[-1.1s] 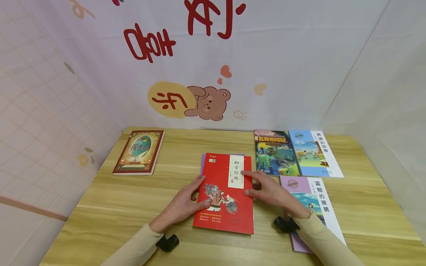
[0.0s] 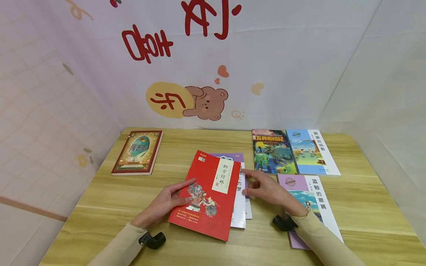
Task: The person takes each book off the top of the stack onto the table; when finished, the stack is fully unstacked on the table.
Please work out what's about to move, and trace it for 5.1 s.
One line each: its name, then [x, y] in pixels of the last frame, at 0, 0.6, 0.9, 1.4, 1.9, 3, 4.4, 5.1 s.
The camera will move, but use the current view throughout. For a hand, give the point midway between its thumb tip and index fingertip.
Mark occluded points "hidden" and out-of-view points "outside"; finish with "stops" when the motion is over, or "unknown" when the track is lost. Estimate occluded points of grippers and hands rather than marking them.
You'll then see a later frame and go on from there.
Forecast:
red book with white title label: [207, 194] [191, 165] [183, 154] [176, 146] [178, 147] [180, 150] stops
left hand: [193, 191] [173, 167] [164, 156] [160, 147] [163, 147] [166, 150] [168, 153] [174, 153]

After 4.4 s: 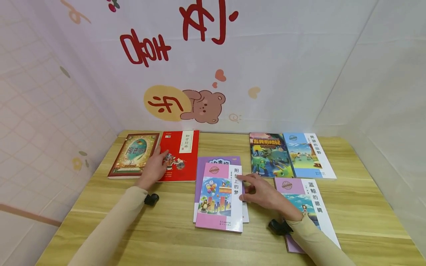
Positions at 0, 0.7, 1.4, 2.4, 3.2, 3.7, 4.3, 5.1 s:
pink book with balloons on cover: [220, 197] [220, 197] [220, 197] [220, 197] [227, 195] [231, 192] [252, 187] [289, 181]
left hand: [166, 156] [172, 156] [192, 178] [206, 195] [213, 205] [214, 204] [212, 207] [212, 207]
right hand: [238, 188] [238, 188] [238, 188] [238, 188] [240, 180] [239, 183] [261, 177] [303, 173]

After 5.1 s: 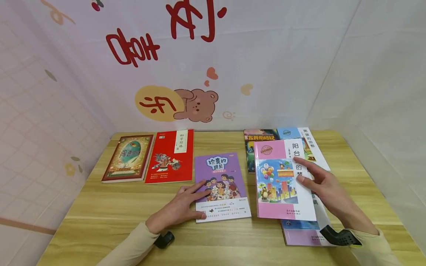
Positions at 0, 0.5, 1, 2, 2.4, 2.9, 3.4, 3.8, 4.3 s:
pink book with balloons on cover: [284, 177] [313, 186] [336, 193] [358, 206] [357, 207] [351, 209] stops
right hand: [298, 168] [328, 175] [351, 181] [369, 192] [367, 192] [364, 196] [374, 190] [340, 183] [290, 185]

